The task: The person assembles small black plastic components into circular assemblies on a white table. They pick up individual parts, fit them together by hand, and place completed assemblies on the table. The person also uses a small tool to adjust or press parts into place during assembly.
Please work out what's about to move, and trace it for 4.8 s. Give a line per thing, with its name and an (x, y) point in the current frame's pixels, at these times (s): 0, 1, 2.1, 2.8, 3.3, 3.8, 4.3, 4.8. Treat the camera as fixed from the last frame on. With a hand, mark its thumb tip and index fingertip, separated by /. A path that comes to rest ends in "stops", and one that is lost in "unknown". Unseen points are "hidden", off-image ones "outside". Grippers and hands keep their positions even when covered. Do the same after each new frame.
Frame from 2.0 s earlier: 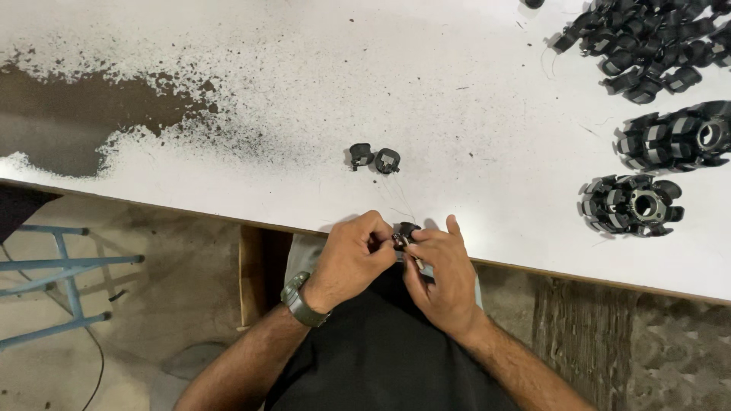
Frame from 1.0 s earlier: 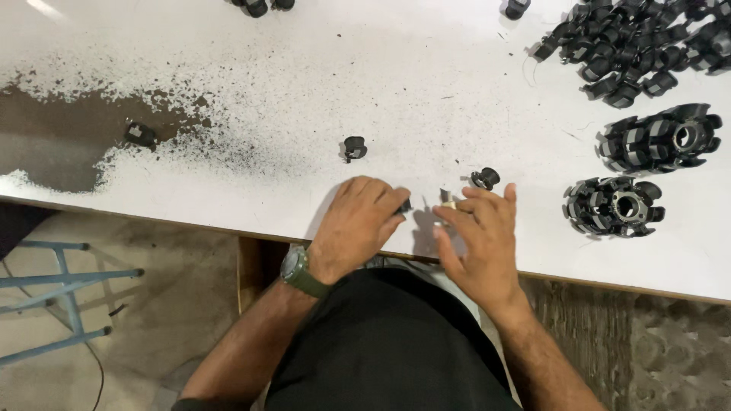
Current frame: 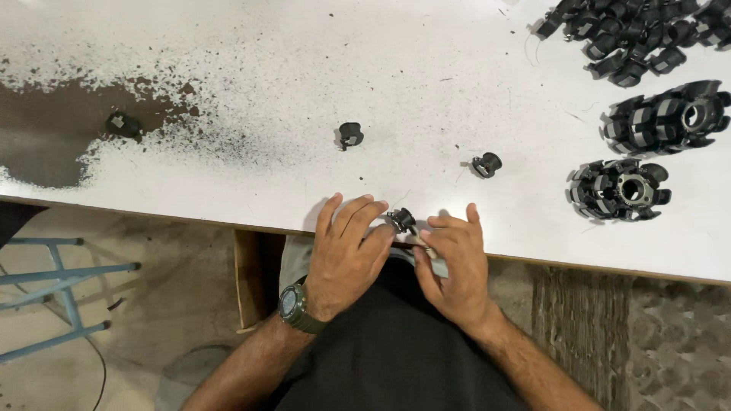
small blade tool with pale handle: (420, 241) (406, 242) hidden hidden hidden (414, 208) (409, 207) (395, 238)
left hand: (391, 237)/(389, 231) (383, 239)/(382, 232) (381, 241)/(382, 237) (380, 241)/(382, 237) (369, 222)/(373, 206) (369, 240)/(374, 227) (369, 230)/(369, 227) (377, 236)/(374, 231)
right hand: (417, 249)/(421, 234) (405, 251)/(407, 241) (402, 249)/(400, 247) (402, 246)/(395, 243) (394, 241)/(404, 209) (392, 239)/(398, 213) (395, 243)/(400, 213) (396, 254)/(399, 246)

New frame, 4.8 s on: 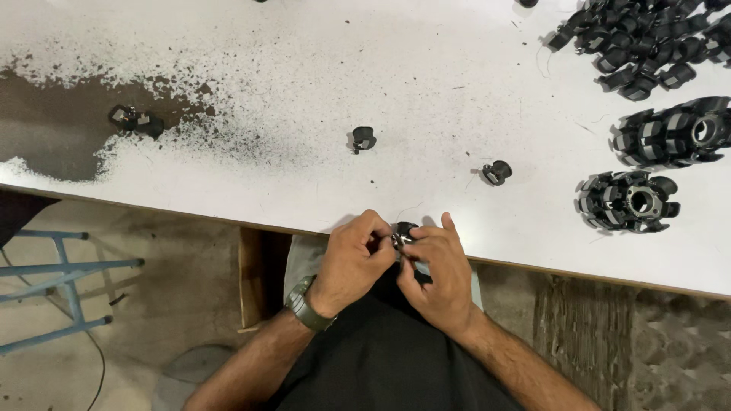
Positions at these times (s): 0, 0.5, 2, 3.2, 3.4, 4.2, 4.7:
small blade tool with pale handle: (404, 242) (407, 242) (451, 191) (574, 136) (605, 146) outside outside
tall stack of circular stator assemblies: (672, 134) (672, 134) (672, 134) (682, 133) (714, 139) (721, 151) (721, 151)
pile of black plastic bobbins: (628, 43) (628, 43) (628, 43) (628, 43) (628, 43) outside outside
left hand: (387, 239)/(383, 235) (389, 243)/(387, 239) (336, 52)/outside (381, 190)/(368, 147) (389, 195)/(373, 151) (393, 196)/(380, 159) (395, 197)/(382, 158)
right hand: (405, 258)/(409, 251) (408, 255)/(409, 247) (454, 201)/(458, 197) (589, 143)/(613, 122) (615, 147)/(642, 131) outside outside

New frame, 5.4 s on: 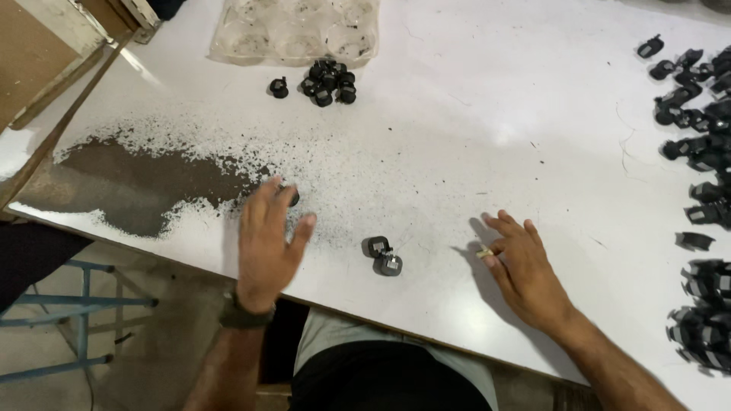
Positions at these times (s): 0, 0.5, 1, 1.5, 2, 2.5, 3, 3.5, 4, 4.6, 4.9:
black plastic bobbin: (389, 265) (389, 265) (426, 316) (438, 321) stops
black plastic bobbin: (290, 196) (362, 244) stops
small blade tool with pale handle: (484, 252) (494, 307) (454, 306) (460, 311) (474, 330) (445, 339) (443, 336) (443, 338) hidden hidden hidden
left hand: (309, 216)/(292, 186) (386, 298)/(358, 278) (434, 334)/(427, 299) (427, 341)/(428, 331) (438, 372)/(435, 352) (429, 335)/(428, 324) (425, 329)/(426, 322) (432, 333)/(432, 328) (424, 331)/(425, 327) stops
right hand: (491, 255)/(493, 247) (499, 316)/(501, 311) (434, 346)/(444, 313) (434, 337)/(448, 316) (461, 347)/(471, 337) (444, 350)/(451, 342) (444, 346)/(451, 340) (440, 347)/(447, 341) (438, 353)/(445, 353) (436, 347)/(438, 345) (436, 347)/(437, 341)

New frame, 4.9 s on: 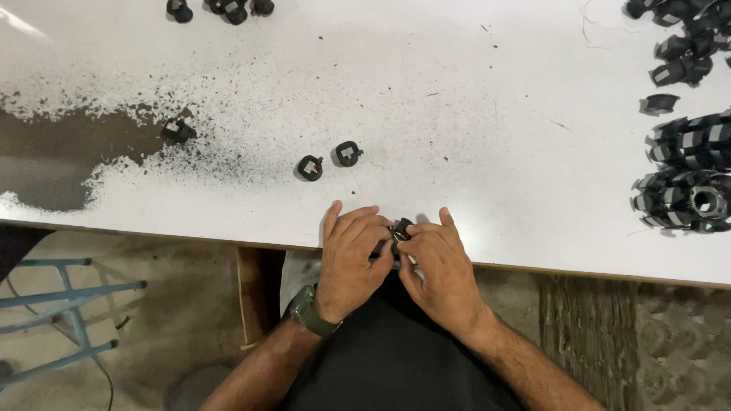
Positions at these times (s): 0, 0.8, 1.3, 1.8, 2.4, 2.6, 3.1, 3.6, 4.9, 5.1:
black plastic bobbin: (401, 231) (404, 231) (398, 239) (402, 239) (403, 236) (405, 234) (406, 233) (408, 231) (411, 229) (445, 202)
small blade tool with pale handle: hidden (424, 217) (416, 221) (416, 221) (421, 218) (423, 217) (412, 250) (412, 246) (412, 240) (447, 213)
left hand: (388, 244)/(388, 238) (380, 240)/(381, 233) (377, 231)/(377, 223) (391, 244)/(393, 234) (380, 241)/(378, 233) (385, 239)/(384, 238) (392, 239)/(385, 238) (392, 233)/(393, 232) (396, 238)/(394, 234) (331, 183)/(360, 138)
right hand: (404, 257)/(402, 249) (403, 248)/(413, 226) (401, 256)/(408, 232) (402, 256)/(409, 234) (405, 254)/(414, 233) (407, 252)/(415, 230) (411, 261)/(417, 248) (410, 258)/(415, 246) (416, 254)/(414, 243) (450, 223)/(452, 216)

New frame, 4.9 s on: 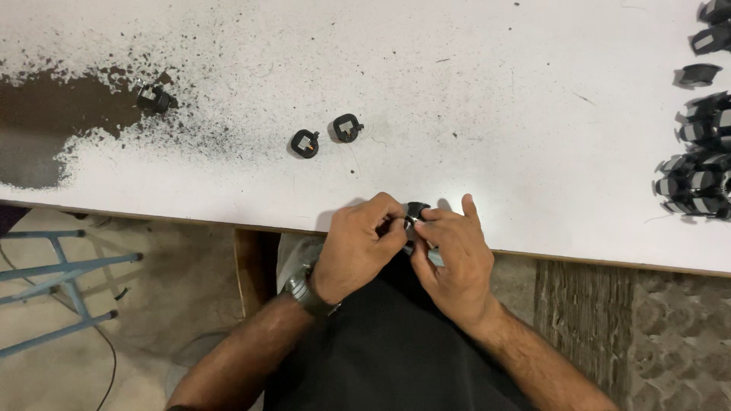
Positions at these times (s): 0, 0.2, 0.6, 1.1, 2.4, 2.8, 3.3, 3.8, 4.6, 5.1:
black plastic bobbin: (416, 213) (456, 187) (481, 160) stops
black plastic bobbin: (346, 127) (346, 127) (400, 188) (409, 209) (416, 209) (416, 210) (412, 212) (417, 212) stops
small blade tool with pale handle: (416, 225) (454, 196) (442, 194) (425, 184) (421, 230) (421, 231) (429, 228) (437, 225) (438, 196) (442, 196)
left hand: (399, 222)/(396, 218) (329, 161)/(361, 111) (405, 204)/(400, 173) (398, 232)/(392, 228) (400, 226)/(401, 221) (404, 222)/(403, 217) (401, 223)/(401, 219) (402, 223)/(395, 198) (391, 223)/(390, 217) (400, 218)/(398, 204)
right hand: (419, 239)/(418, 228) (457, 207)/(460, 199) (430, 230)/(432, 205) (416, 231)/(413, 199) (422, 237)/(425, 228) (423, 237)/(424, 229) (417, 239)/(420, 237) (437, 233)/(427, 225) (416, 225)/(428, 208) (417, 224)/(430, 207)

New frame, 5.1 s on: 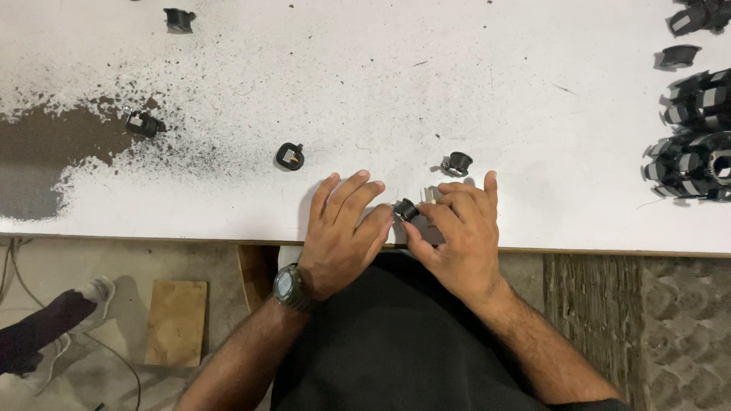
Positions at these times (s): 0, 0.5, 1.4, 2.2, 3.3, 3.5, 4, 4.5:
black plastic bobbin: (404, 210) (400, 215) (399, 218) (406, 219) (470, 177) stops
black plastic bobbin: (289, 156) (289, 156) (289, 156) (289, 156) (378, 203) (382, 208) (389, 216) (390, 213)
small blade tool with pale handle: (429, 196) (421, 200) (422, 198) (413, 239) (416, 191) (417, 195) (419, 205) (406, 241)
left hand: (389, 222)/(386, 209) (389, 231)/(390, 221) (384, 221)/(382, 222) (394, 225)/(388, 223) (394, 210)/(374, 187) (388, 226)/(353, 179) (376, 232)/(374, 223) (374, 233)/(374, 228)
right hand: (407, 226)/(419, 209) (404, 234)/(414, 214) (410, 237)/(413, 213) (411, 246)/(413, 236) (393, 241)/(404, 204) (392, 230)/(400, 203) (403, 233)/(409, 221) (400, 241)/(402, 231)

